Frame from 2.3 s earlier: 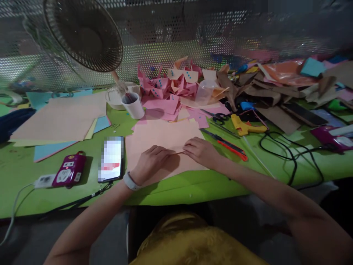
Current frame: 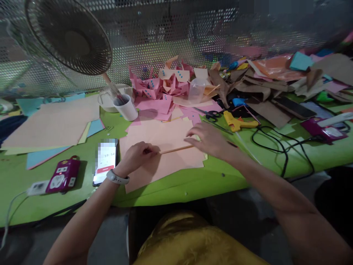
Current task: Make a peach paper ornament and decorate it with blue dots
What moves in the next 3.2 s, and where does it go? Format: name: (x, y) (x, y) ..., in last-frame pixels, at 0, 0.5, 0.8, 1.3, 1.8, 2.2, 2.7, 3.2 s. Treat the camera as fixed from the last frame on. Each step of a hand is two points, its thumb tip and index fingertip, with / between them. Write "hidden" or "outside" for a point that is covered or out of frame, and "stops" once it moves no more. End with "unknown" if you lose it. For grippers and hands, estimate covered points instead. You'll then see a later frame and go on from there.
peach paper triangle: (173, 144) (162, 147) (161, 147) (163, 143) (165, 142) (170, 144) (170, 147) (169, 149)
left hand: (156, 152)/(154, 153) (143, 154)/(136, 159) (135, 148)/(130, 151) (179, 175)/(170, 146) (179, 176)/(172, 147) (179, 174)/(173, 147) (176, 171)/(173, 148) (177, 172)/(171, 149)
right hand: (186, 139)/(189, 139) (171, 149)/(177, 150) (171, 149)/(176, 150) (171, 148)/(176, 150) (173, 148)/(178, 149) (190, 143)/(194, 144) (168, 169)/(168, 148) (170, 168)/(168, 149)

